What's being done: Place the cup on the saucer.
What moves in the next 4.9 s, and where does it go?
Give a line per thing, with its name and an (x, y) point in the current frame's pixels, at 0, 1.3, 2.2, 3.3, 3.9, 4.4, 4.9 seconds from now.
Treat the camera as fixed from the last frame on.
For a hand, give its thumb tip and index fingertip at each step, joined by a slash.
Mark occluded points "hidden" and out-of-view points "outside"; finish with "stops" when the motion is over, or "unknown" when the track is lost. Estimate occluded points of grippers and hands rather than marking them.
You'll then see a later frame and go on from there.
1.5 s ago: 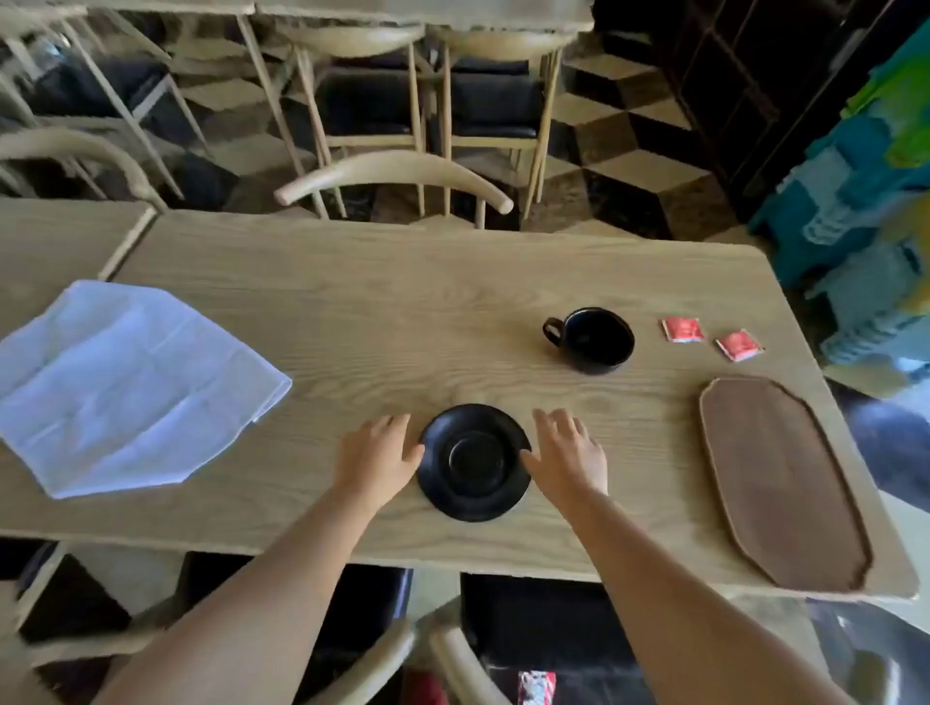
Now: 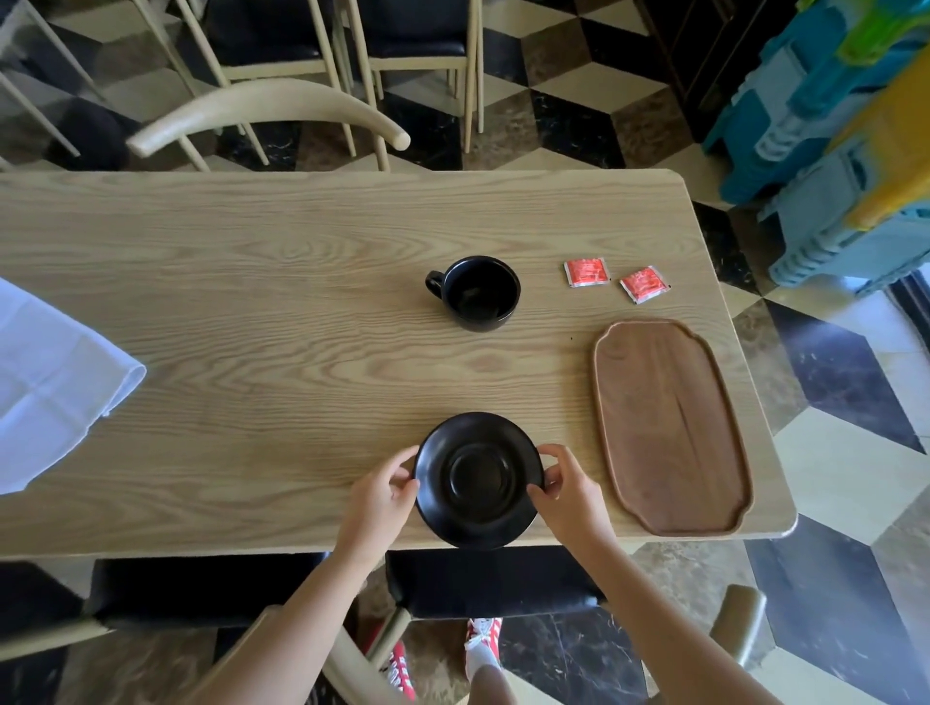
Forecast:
black cup: (481, 292) (481, 292) (478, 395) (478, 473) (484, 454) (485, 453) (483, 464)
left hand: (416, 480)/(420, 449) (486, 405)/(484, 349) (432, 399)/(430, 386) (435, 478)/(386, 444) (441, 462)/(439, 451) (441, 459)/(437, 450) (341, 437)/(339, 434)
right hand: (530, 487)/(531, 452) (520, 375)/(509, 353) (517, 402)/(514, 371) (518, 474)/(554, 436) (524, 455)/(522, 449) (522, 454)/(530, 443) (407, 427)/(412, 411)

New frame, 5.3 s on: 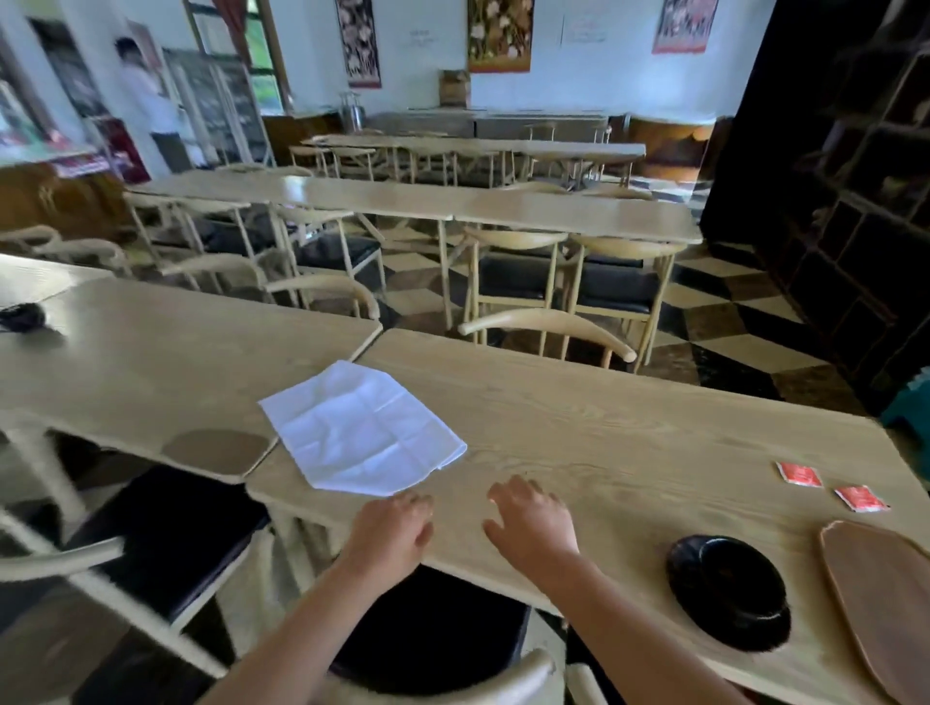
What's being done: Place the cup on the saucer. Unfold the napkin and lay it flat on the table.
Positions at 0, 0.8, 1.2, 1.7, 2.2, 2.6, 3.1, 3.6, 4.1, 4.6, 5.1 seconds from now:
white cloth napkin: (363, 429) (363, 429) (366, 442) (421, 468) (418, 486) (428, 461) (483, 353) (473, 365) (457, 446) (455, 473) (457, 474)
left hand: (411, 549)/(409, 541) (341, 499)/(349, 469) (363, 527)/(371, 496) (393, 541)/(414, 496) (378, 549)/(391, 535) (368, 429)/(367, 426) (392, 257)/(397, 264) (375, 362)/(375, 371) (353, 485)/(354, 494) (334, 518)/(337, 520) (436, 519)/(447, 490)
right hand: (485, 512)/(490, 488) (397, 504)/(395, 471) (405, 526)/(406, 504) (454, 521)/(476, 508) (450, 526)/(446, 511) (487, 446)/(484, 439) (558, 271)/(561, 282) (544, 394)/(535, 389) (536, 537)/(524, 520) (527, 591)/(525, 561) (449, 521)/(464, 496)

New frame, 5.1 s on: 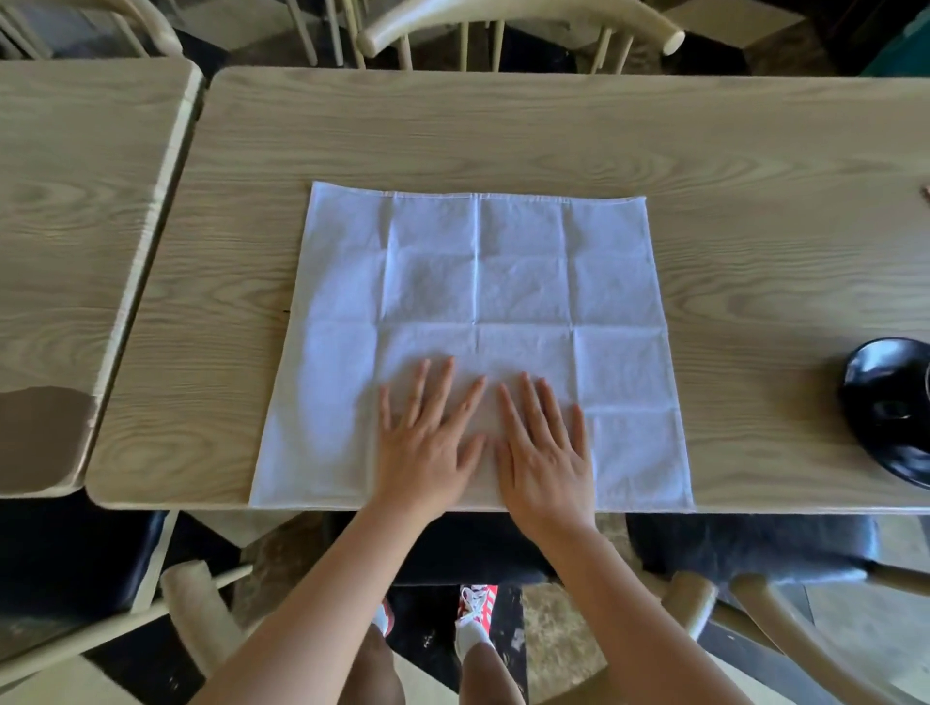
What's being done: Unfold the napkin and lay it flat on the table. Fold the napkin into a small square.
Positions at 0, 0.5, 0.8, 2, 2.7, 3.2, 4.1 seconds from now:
left hand: (476, 433)/(473, 378) (375, 359)/(343, 299) (484, 331)/(483, 292) (420, 246)/(416, 201) (380, 372)/(372, 314) (329, 505)/(329, 503) (331, 288)/(336, 293)
right hand: (502, 436)/(509, 383) (591, 384)/(621, 328) (501, 325)/(508, 280) (538, 242)/(547, 202) (551, 379)/(553, 325) (608, 500)/(605, 490) (608, 296)/(608, 298)

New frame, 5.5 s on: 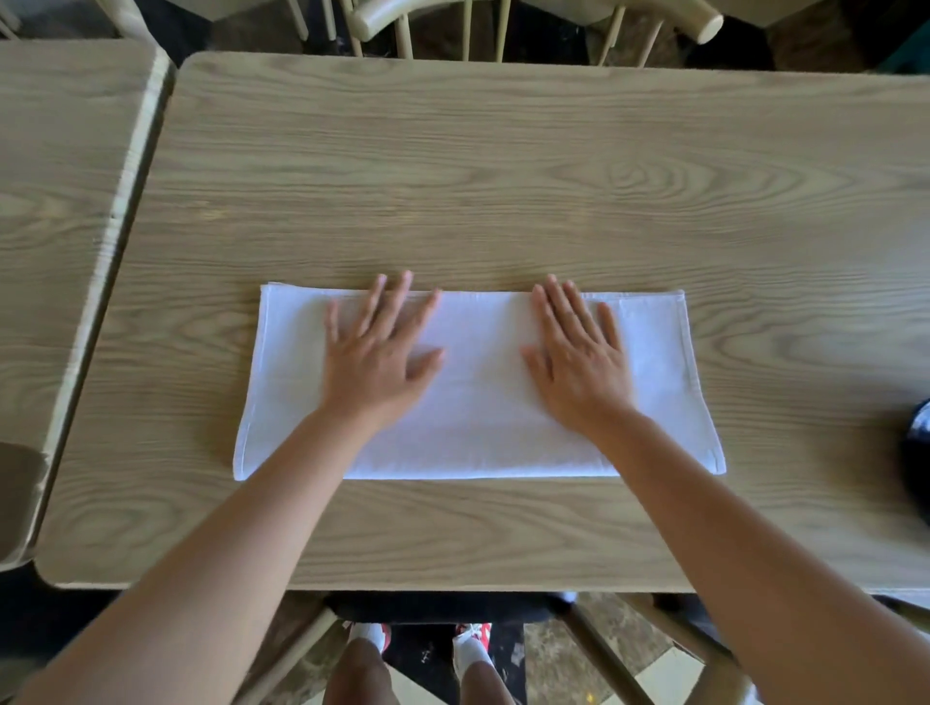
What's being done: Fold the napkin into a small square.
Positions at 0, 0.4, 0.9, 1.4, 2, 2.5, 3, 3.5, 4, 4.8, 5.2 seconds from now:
white cloth napkin: (480, 384) (480, 384) (480, 384) (480, 384) (483, 390) (484, 448) (477, 449) (473, 461) (364, 426) (361, 452) (405, 475)
left hand: (438, 354)/(434, 294) (375, 353)/(350, 288) (374, 352)/(350, 287) (535, 366)/(529, 302) (383, 432)/(368, 362) (366, 495)/(351, 414) (367, 493)/(350, 413) (393, 447)/(376, 388) (377, 318)/(372, 329) (252, 398)/(241, 368) (316, 400)/(308, 339)
right hand: (529, 344)/(542, 290) (614, 339)/(646, 285) (570, 419)/(594, 358) (617, 419)/(645, 359) (618, 421)/(646, 357) (622, 496)/(654, 430) (696, 530)/(727, 517) (654, 464)/(651, 481) (344, 468)/(340, 471) (242, 550)/(253, 523) (289, 577)/(311, 560)

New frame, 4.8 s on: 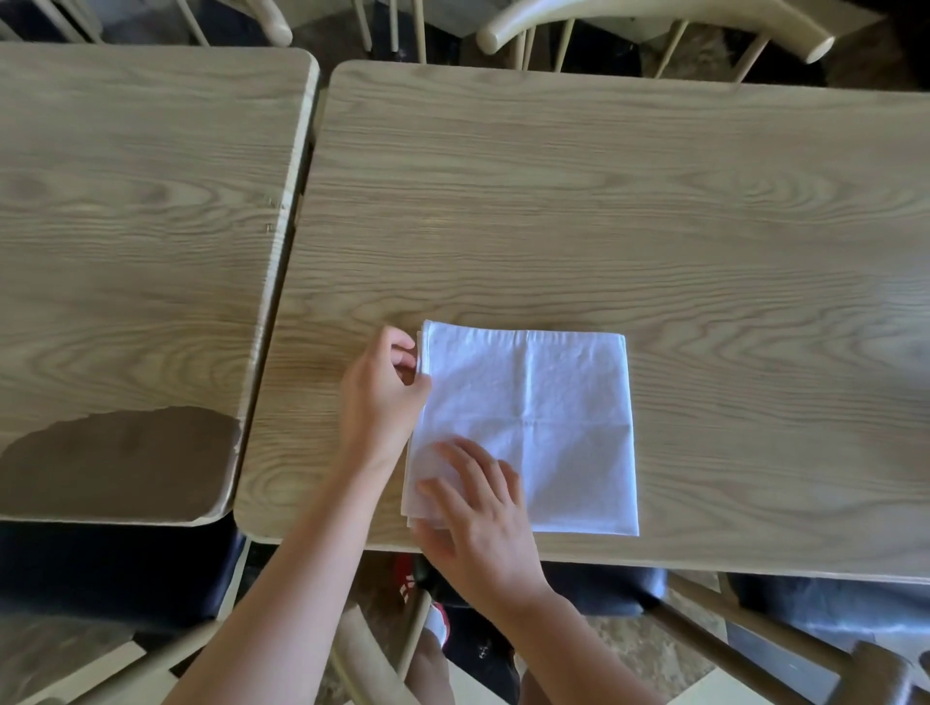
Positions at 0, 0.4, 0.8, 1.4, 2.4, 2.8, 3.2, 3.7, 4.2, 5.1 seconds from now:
white cloth napkin: (525, 430) (571, 452) (571, 452) (571, 452) (571, 455) (586, 480) (608, 495) (614, 475) (597, 453) (594, 456)
left hand: (422, 376)/(415, 348) (490, 379)/(480, 323) (501, 393)/(492, 343) (499, 396)/(495, 342) (526, 515)/(504, 449) (469, 577)/(508, 492) (498, 535)/(517, 509) (503, 486)/(475, 487) (487, 438)/(478, 439) (546, 451)/(527, 390)
right hand: (421, 515)/(428, 491) (473, 539)/(487, 526) (516, 380)/(521, 335) (519, 450)/(538, 392) (649, 488)/(643, 425) (689, 557)/(665, 506) (703, 568)/(694, 540) (727, 508)/(726, 526) (697, 446)/(701, 473) (635, 457)/(639, 396)

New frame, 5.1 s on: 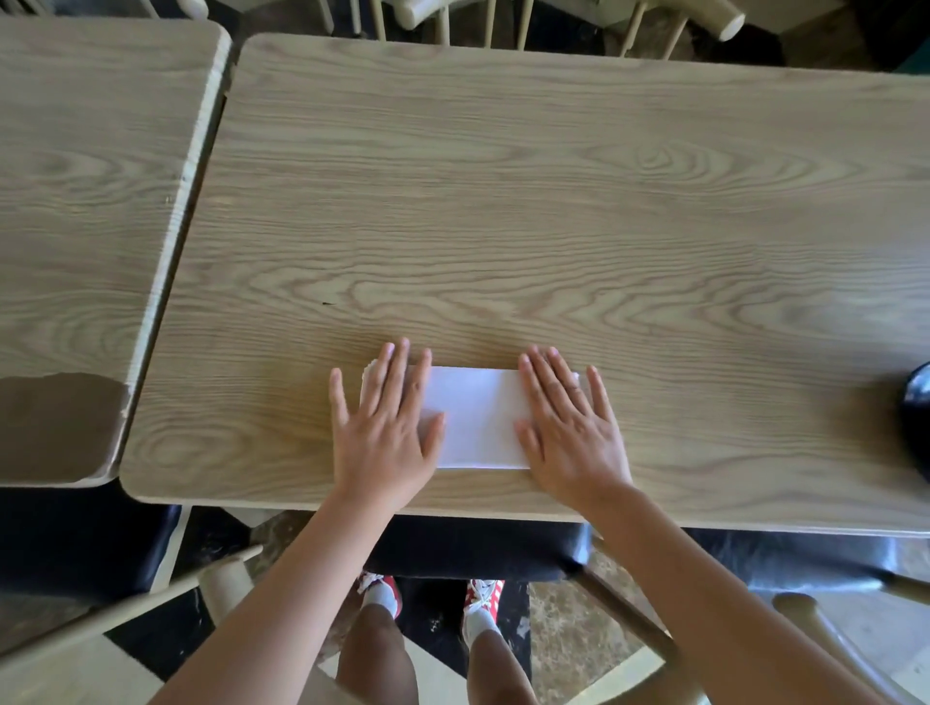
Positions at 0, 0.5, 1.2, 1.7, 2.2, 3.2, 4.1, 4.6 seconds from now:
white cloth napkin: (477, 417) (491, 397) (509, 404) (508, 421) (504, 430) (505, 379) (500, 379) (517, 395)
left hand: (434, 414)/(418, 356) (477, 350)/(467, 293) (571, 359)/(576, 298) (448, 481)/(468, 425) (450, 478)/(485, 433) (470, 394)/(468, 404) (494, 376)/(487, 321) (502, 438)/(467, 384)
right hand: (518, 418)/(527, 361) (515, 462)/(549, 404) (543, 513)/(524, 469) (545, 487)/(534, 488) (543, 528)/(512, 449) (520, 458)/(542, 400) (514, 375)/(515, 329) (526, 369)/(497, 335)

